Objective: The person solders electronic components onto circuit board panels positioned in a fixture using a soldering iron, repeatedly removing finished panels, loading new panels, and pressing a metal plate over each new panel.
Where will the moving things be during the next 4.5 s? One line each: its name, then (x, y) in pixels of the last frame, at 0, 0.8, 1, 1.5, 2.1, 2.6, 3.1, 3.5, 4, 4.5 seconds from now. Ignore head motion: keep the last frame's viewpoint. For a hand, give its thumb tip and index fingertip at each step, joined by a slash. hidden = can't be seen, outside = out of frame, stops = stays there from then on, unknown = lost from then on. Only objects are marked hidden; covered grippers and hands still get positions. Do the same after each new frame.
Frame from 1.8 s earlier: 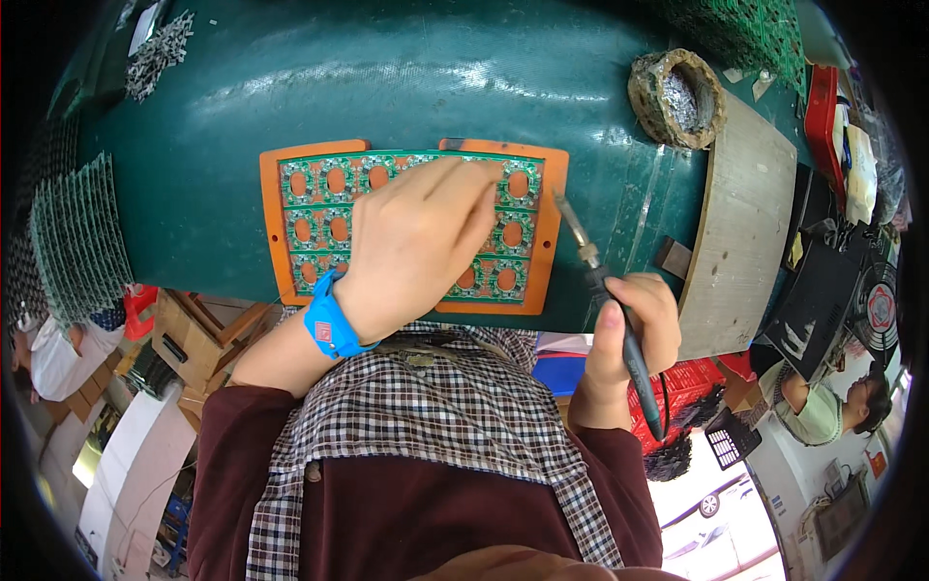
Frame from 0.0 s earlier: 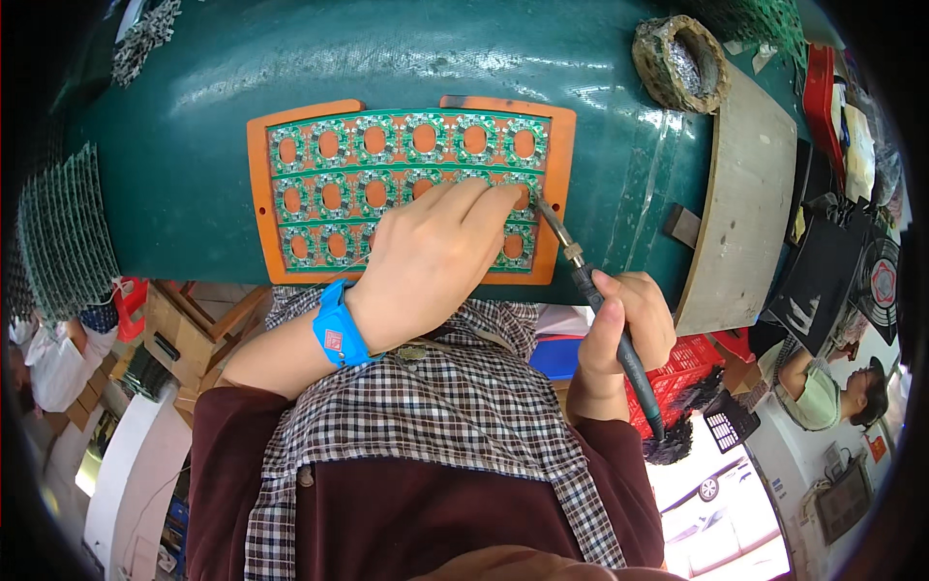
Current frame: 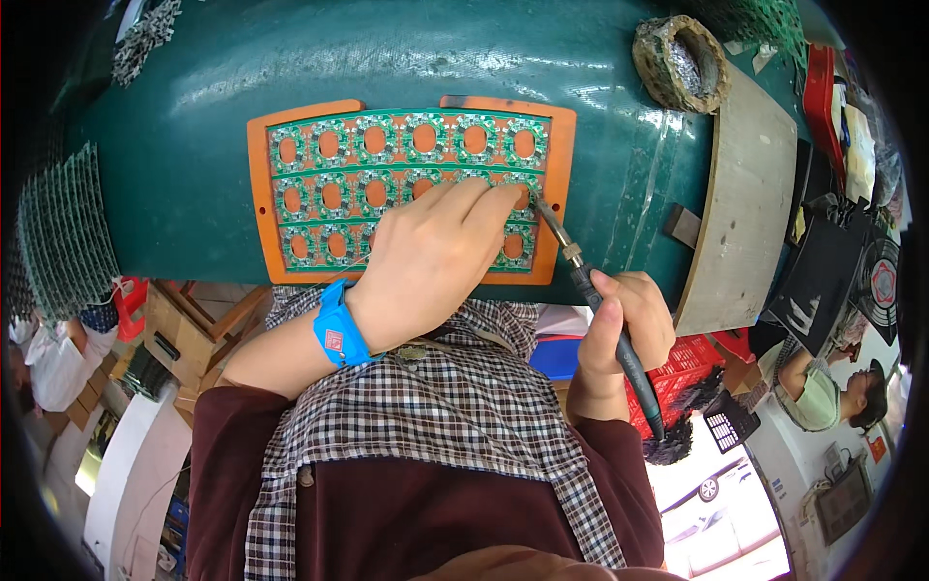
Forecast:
soldering iron: (592, 295) (584, 329) (591, 348) (570, 336) (573, 340) (574, 341) (586, 300) (579, 301) (592, 260) (590, 260)
left hand: (487, 219)/(517, 190) (487, 263)/(511, 235) (474, 257)/(493, 235) (469, 266)/(480, 247) (471, 262)/(490, 245) (468, 253)/(490, 238) (475, 209)/(493, 190) (478, 218)/(496, 201) (471, 165)/(484, 150) (458, 174)/(471, 152)
right hand: (602, 289)/(601, 274) (595, 327)/(590, 315) (599, 342)/(594, 328) (581, 331)/(577, 318) (585, 339)/(580, 323) (583, 339)/(580, 325) (594, 299)/(596, 279) (582, 294)/(583, 276) (602, 253)/(601, 237) (600, 253)/(599, 234)

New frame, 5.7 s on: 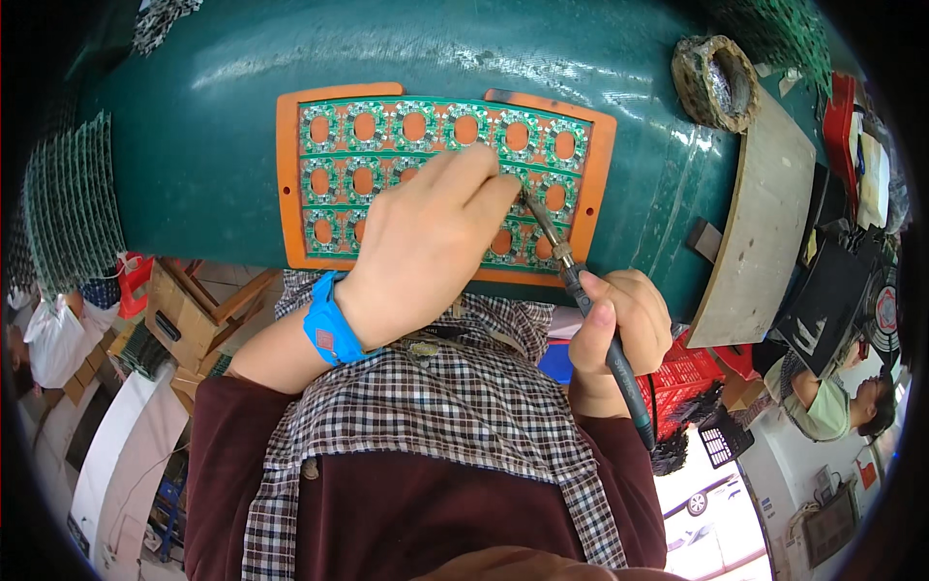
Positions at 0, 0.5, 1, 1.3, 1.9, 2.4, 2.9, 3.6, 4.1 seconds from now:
soldering iron: (586, 305) (573, 334) (559, 338) (579, 322) (589, 281) (580, 262) (558, 251) (571, 293) (565, 324)
thin solder wire: hidden hidden (494, 248) (493, 210) (496, 165) hidden hidden (483, 172) (488, 213)
left hand: (485, 217)/(501, 189) (480, 245)/(498, 231) (472, 252)/(484, 238) (465, 237)/(479, 215) (467, 181)/(475, 160) (467, 165)/(481, 144) (459, 150)/(467, 134) (461, 179)/(458, 167) (466, 221)/(460, 212)
right hand: (595, 295)/(592, 283) (591, 338)/(583, 321) (570, 332)/(565, 319) (595, 325)/(586, 303) (596, 279)/(593, 258) (579, 258)/(582, 238) (562, 239)/(565, 219) (580, 283)/(577, 263) (570, 313)/(567, 296)

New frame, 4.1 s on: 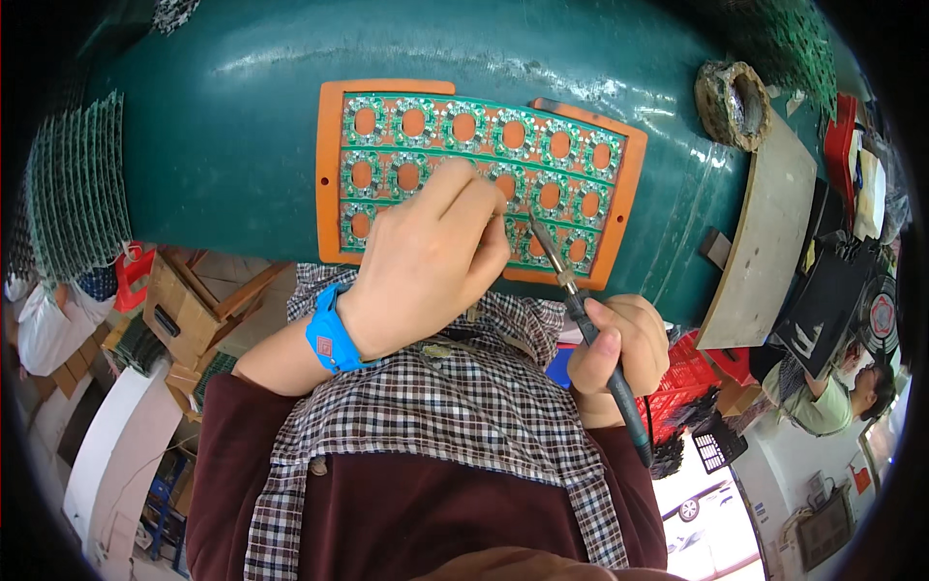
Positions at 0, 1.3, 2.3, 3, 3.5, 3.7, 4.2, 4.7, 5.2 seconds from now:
soldering iron: (586, 327) (578, 304) (578, 261) (580, 283) (569, 312) (559, 332) (552, 336) (562, 332) (599, 308)
thin solder wire: (514, 216) (500, 196) hidden (484, 161) (475, 190) (472, 201) (464, 228) hidden hidden
left hand: (491, 224)/(486, 214) (476, 202)/(486, 187) (482, 158)/(493, 141) (458, 169)/(465, 152) (467, 211)/(471, 194) (469, 238)/(472, 226) (457, 235)/(458, 226) (452, 238)/(460, 226) (443, 200)/(450, 181)
right hand: (591, 316)/(588, 299) (586, 297)/(583, 281) (580, 244)/(583, 228) (580, 266)/(580, 248) (576, 299)/(573, 285) (572, 323)/(568, 311) (560, 327)/(557, 314) (563, 328)/(561, 312) (574, 317)/(595, 287)

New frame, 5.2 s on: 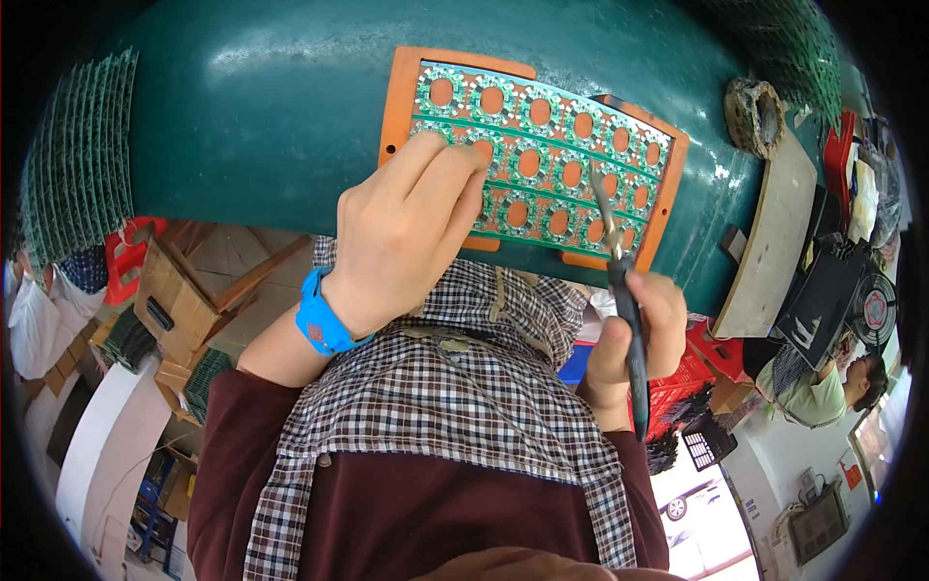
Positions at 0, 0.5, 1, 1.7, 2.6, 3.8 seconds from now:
soldering iron: (626, 298) (582, 280) (600, 241) (577, 231) (575, 318) (564, 285)
left hand: (469, 184)/(480, 163) (486, 181)/(493, 167) (493, 132)/(494, 117) (483, 125)/(483, 116) (469, 211)/(479, 195) (463, 181)/(470, 166)
right hand: (603, 306)/(622, 277) (584, 280)/(590, 253) (603, 243)/(610, 214) (576, 228)/(581, 197) (587, 313)/(585, 288) (568, 286)/(572, 259)

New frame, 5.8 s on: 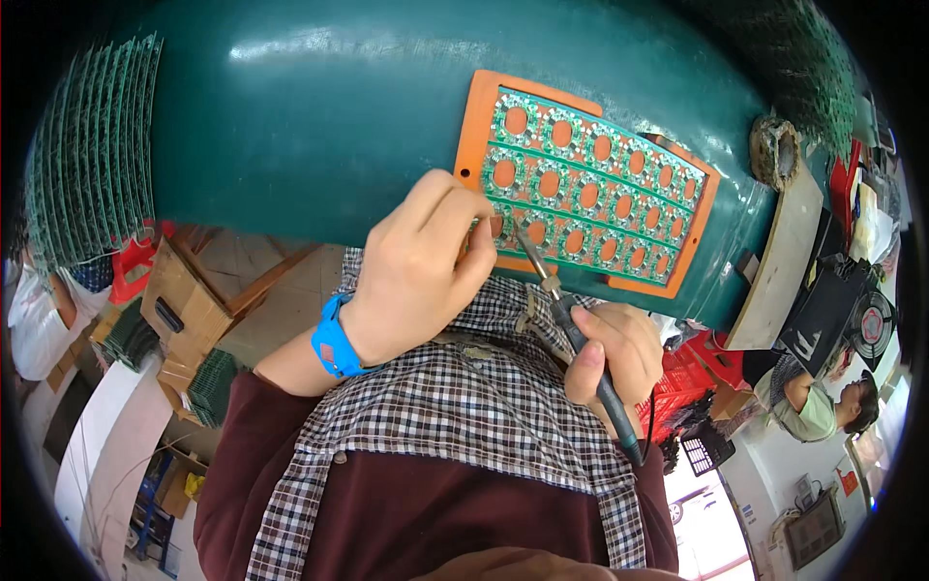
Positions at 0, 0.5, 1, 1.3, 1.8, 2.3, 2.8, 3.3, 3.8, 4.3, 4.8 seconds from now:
soldering iron: (576, 336) (575, 324) (562, 333) (560, 324) (580, 344) (576, 353) (558, 331) (759, 269) (588, 319) (553, 296) (579, 291)
thin solder wire: (492, 218) (508, 211) (476, 220) (484, 217) (478, 214) (480, 230) (490, 232) (393, 155) (451, 189) (474, 186) (438, 157)
left hand: (476, 221)/(488, 211) (486, 220)/(493, 211) (463, 221)/(466, 219) (468, 222)/(471, 217) (454, 226)/(455, 222) (461, 235)/(464, 229) (468, 238)/(474, 230) (380, 168)/(378, 165) (445, 193)/(444, 183) (454, 195)/(455, 182) (436, 172)/(431, 163)
right hand: (583, 331)/(581, 304) (582, 323)/(582, 300) (573, 335)/(572, 310) (566, 325)/(565, 302) (580, 337)/(580, 314) (581, 350)/(582, 326) (567, 334)/(564, 309) (752, 266)/(767, 250) (592, 331)/(601, 299) (550, 299)/(558, 273) (569, 296)/(576, 265)

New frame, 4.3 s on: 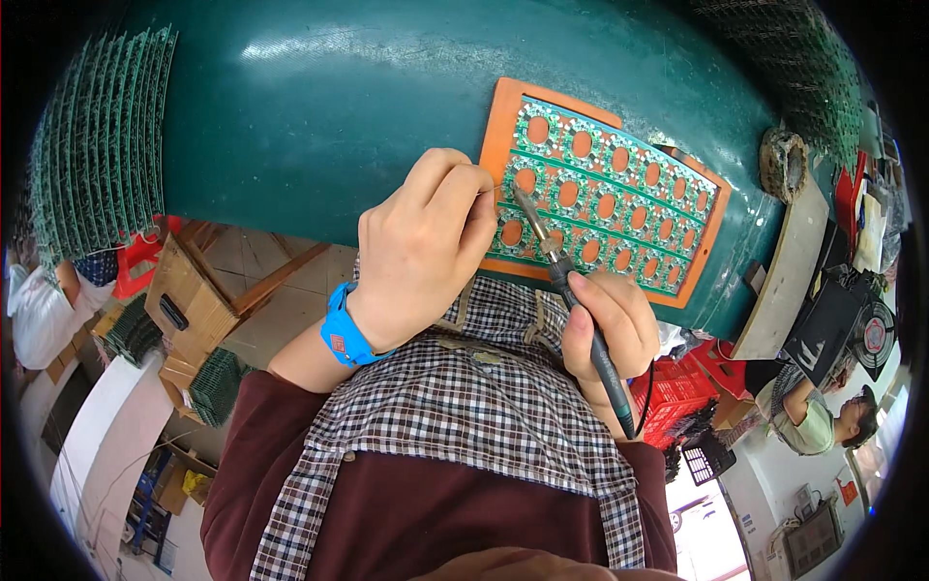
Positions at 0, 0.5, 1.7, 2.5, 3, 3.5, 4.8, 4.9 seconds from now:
soldering iron: (572, 298) (598, 292) (696, 266) (811, 344) (859, 391) (698, 277) (685, 212) (685, 213)
green circuit board panel: (621, 212) (621, 212) (579, 196) hidden (82, 144) (54, 177) stops
green circuit board panel: hidden hidden hidden (783, 9) hidden (582, 168) (572, 191) (573, 192)
thin solder wire: (498, 189) (465, 160) (480, 184) hidden hidden hidden (439, 258) (438, 257)
left hand: (478, 198)/(480, 185) (462, 174)/(459, 165) (466, 182)/(458, 180) (39, 241)/(34, 261) (64, 231)/(61, 243) (61, 277)/(61, 278) (451, 229)/(496, 188) (454, 228)/(500, 188)
right hand: (568, 301)/(577, 276) (588, 298)/(596, 268) (679, 251)/(714, 231) unknown

